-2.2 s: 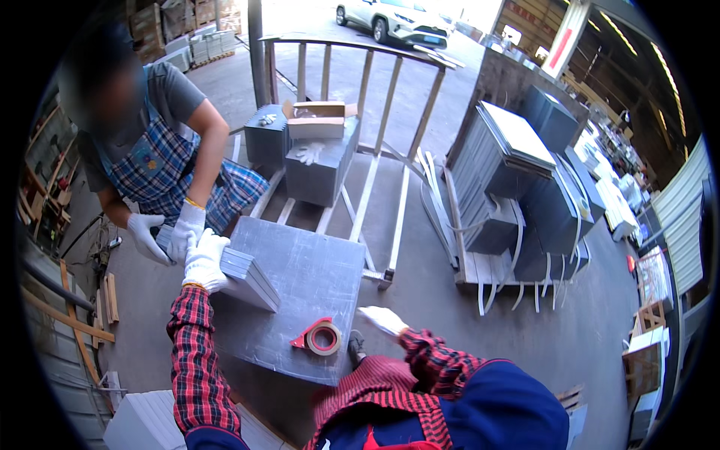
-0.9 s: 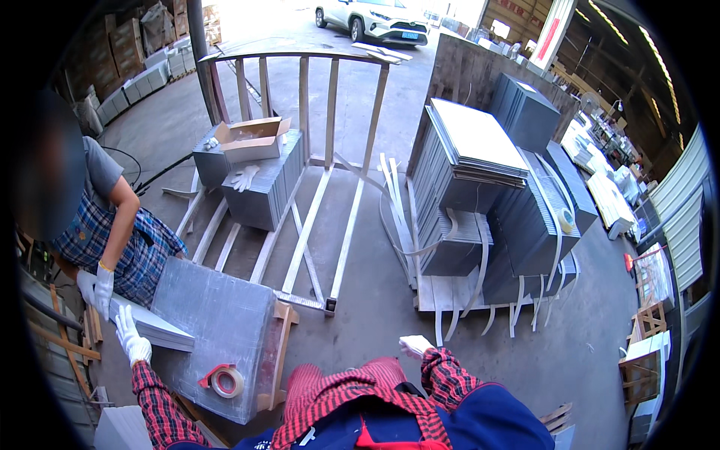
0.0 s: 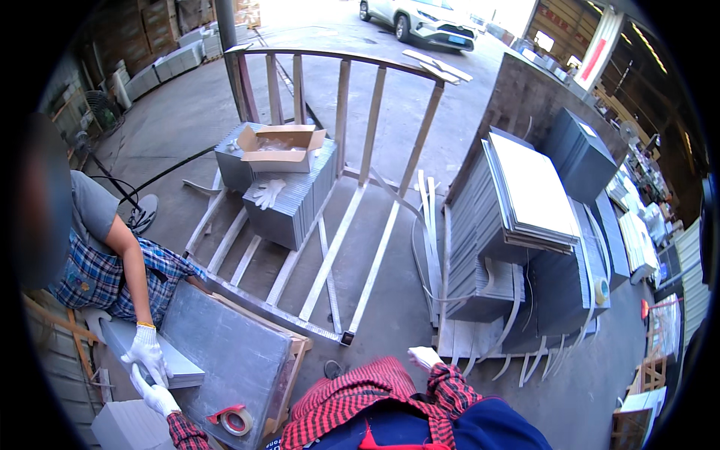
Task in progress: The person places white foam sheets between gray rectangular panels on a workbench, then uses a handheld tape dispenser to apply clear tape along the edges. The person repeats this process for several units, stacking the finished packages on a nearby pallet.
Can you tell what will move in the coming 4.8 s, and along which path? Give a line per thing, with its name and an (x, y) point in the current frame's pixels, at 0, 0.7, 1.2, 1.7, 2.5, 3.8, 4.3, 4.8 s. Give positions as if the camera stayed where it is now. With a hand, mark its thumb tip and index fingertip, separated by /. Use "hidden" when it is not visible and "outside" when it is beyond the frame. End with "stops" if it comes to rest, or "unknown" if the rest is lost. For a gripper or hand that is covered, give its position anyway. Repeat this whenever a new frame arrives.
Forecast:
white cardboard box: (533, 187) (533, 187) (534, 189) (538, 188) (404, 230) (224, 382) (228, 391) (230, 377)
left hand: (146, 380)/(132, 367) (477, 244)/(477, 226) (519, 228)/(505, 209) (505, 217)/(493, 208) (394, 293)/(367, 281) (190, 424)/(188, 428) (209, 442)/(188, 434) (189, 418)/(183, 407)
right hand: (407, 351)/(406, 353) (563, 242)/(575, 244) (563, 226)/(571, 229) (567, 235)/(568, 236) (501, 177)/(483, 174) (465, 119)/(463, 100) (242, 338)/(238, 324) (217, 330)/(213, 329)

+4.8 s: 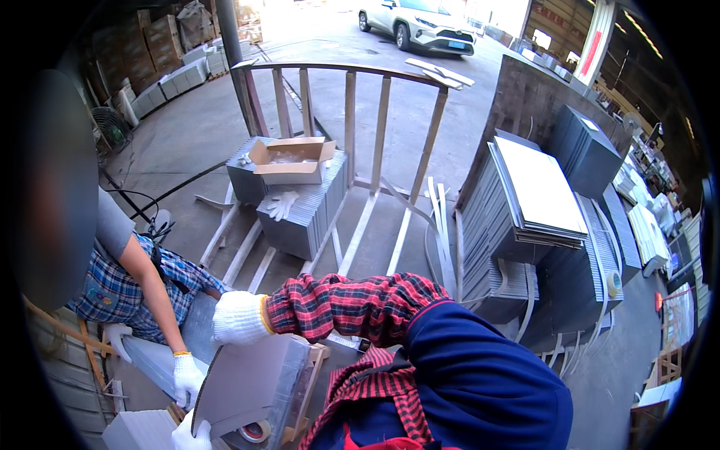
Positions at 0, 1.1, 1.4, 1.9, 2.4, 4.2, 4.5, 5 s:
white cardboard box: (248, 382) (252, 407) (263, 405) (257, 396) (258, 395) (254, 370) (260, 359) (300, 320)
left hand: (205, 425)/(198, 414) outside/(215, 444) (227, 438)/(203, 428) (271, 430)/(218, 408) (257, 416)/(243, 417) (250, 410)/(250, 389) (248, 377)/(247, 362) (297, 365)/(294, 358)
right hand: (234, 337)/(229, 336) (235, 374)/(250, 351) (237, 372)/(247, 352) (271, 383)/(245, 363) (273, 359)/(263, 351) (254, 352)/(227, 332) (261, 371)/(229, 348) (509, 155)/(501, 142)

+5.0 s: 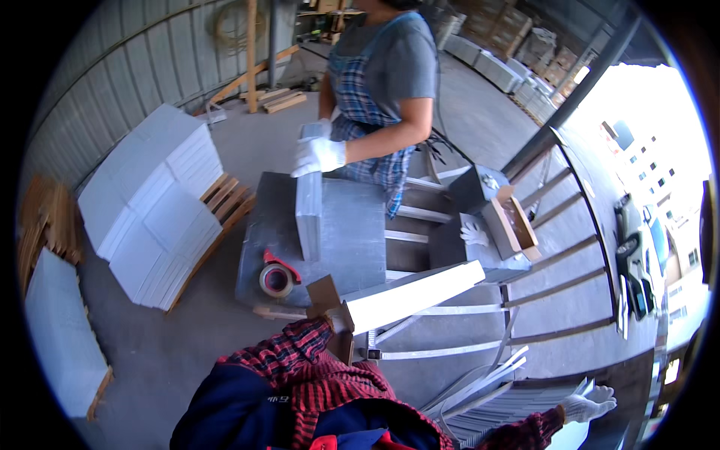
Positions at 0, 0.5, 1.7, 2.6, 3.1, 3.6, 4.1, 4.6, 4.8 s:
white cardboard box: (405, 297) (452, 303) (380, 302) (404, 300) (370, 253) (378, 229) (396, 197) (380, 169) (385, 173)
left hand: (361, 308)/(362, 301) (433, 371)/(438, 365) (226, 227)/(270, 229) (310, 170)/(326, 158) (306, 128)/(318, 130) (319, 121)/(332, 125) (325, 117)/(339, 112) (320, 122)/(332, 116) (322, 129)/(335, 125)
right hand: (605, 389)/(608, 380) (468, 373)/(449, 358) (369, 393)/(373, 384) (330, 343)/(339, 337) (291, 291)/(309, 290) (293, 271)/(315, 278) (314, 259)/(323, 262) (299, 233)/(319, 239) (300, 238)/(316, 239)

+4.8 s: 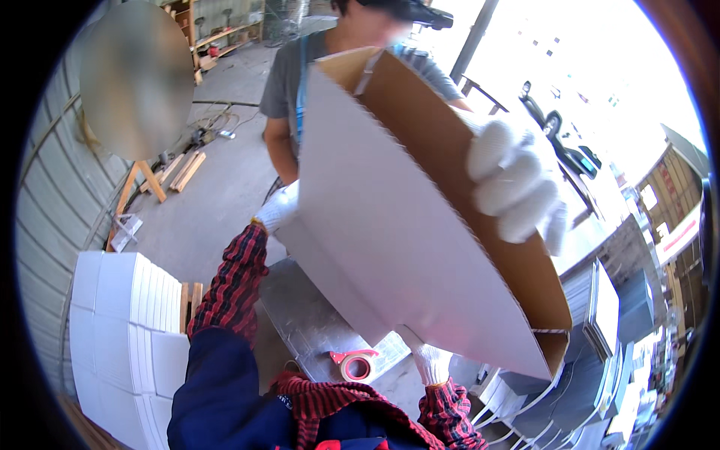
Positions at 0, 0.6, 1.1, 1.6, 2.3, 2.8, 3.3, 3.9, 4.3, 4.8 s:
white cardboard box: (416, 225) (379, 245) (355, 236) (314, 238) (337, 271) (343, 279) (357, 279) (359, 274) (341, 282) (353, 281)
left hand: (298, 202)/(307, 189) (292, 196)/(295, 195) (282, 204)/(283, 203) (253, 185)/(247, 164) (361, 266)/(346, 269) (363, 260)/(348, 263) (364, 262)/(359, 259) (355, 253)/(324, 233) (322, 251)/(328, 244) (383, 295)/(399, 266)
right hand: (396, 333)/(404, 322) (390, 323)/(398, 312) (373, 322)/(386, 315) (376, 323)/(399, 307) (375, 327)/(380, 321) (401, 320)/(410, 312) (395, 324)/(401, 300) (409, 311)/(420, 296) (377, 310)/(387, 286) (371, 310)/(383, 290)

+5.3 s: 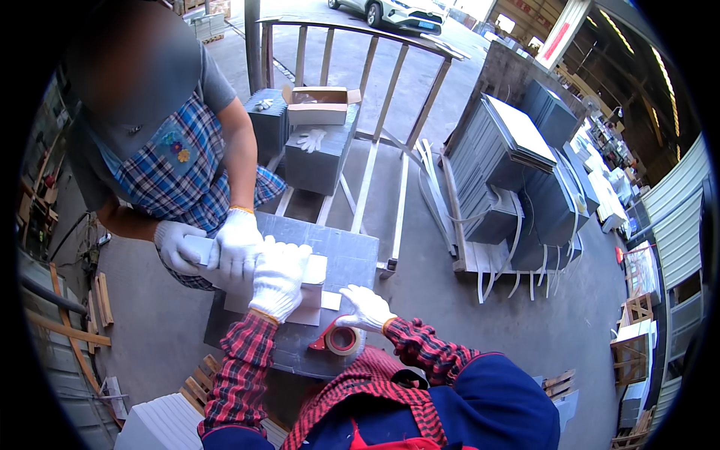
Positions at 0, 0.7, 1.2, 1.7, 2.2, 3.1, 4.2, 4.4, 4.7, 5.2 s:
red tape dispenser: (341, 339) (345, 344) (433, 319) (447, 283) (440, 295) (383, 299) (227, 291) (207, 280) (203, 278) (209, 278)
left hand: (306, 284)/(305, 253) (312, 275)/(312, 251) (317, 285)/(331, 250) (360, 289)/(368, 285) (395, 277)/(403, 260) (363, 260)/(370, 262) (170, 245)/(166, 235) (184, 244)/(182, 237) (205, 261)/(201, 248) (208, 318)/(203, 307)
right hand: (340, 322)/(343, 289) (351, 336)/(353, 328) (440, 325)/(435, 308) (453, 280)/(446, 244) (450, 291)/(446, 249) (407, 295)/(410, 251) (293, 280)/(267, 251) (268, 274)/(243, 248) (269, 278)/(240, 252) (279, 283)/(245, 258)

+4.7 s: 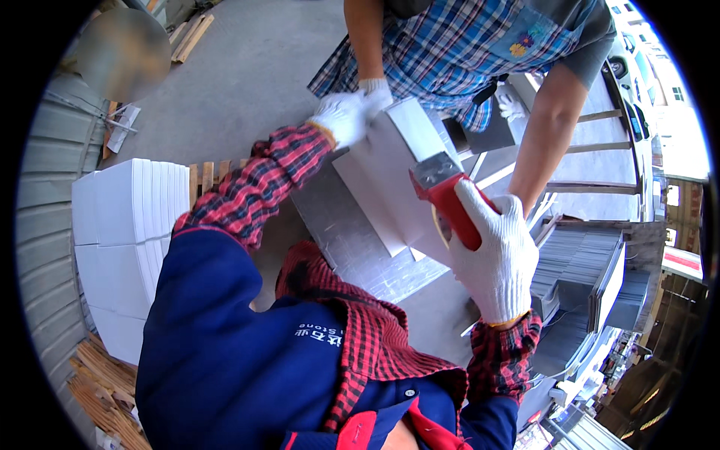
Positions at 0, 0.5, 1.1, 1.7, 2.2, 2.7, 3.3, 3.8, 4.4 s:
white cardboard box: (399, 174) (399, 174) (405, 189) (401, 177) (411, 183) (412, 192) (400, 192) (391, 198) (336, 209)
red tape dispenser: (448, 200) (457, 212) (497, 325) (487, 332) (456, 341) (456, 304) (470, 230) (485, 236) (485, 236)
left hand: (371, 113)/(376, 98) (319, 164)/(323, 149) (417, 183)/(462, 179) (457, 279)/(482, 234) (462, 252)/(479, 255) (468, 257)/(469, 241) (458, 240)/(451, 241) (454, 243)/(441, 212) (369, 277)/(311, 257)
right hand: (462, 237)/(468, 190) (461, 247)/(467, 200) (494, 339)/(503, 314) (473, 335)/(484, 317) (444, 329)/(438, 320) (448, 296)/(454, 283) (457, 225)/(459, 209) (431, 242)/(402, 266) (405, 219)/(388, 215)

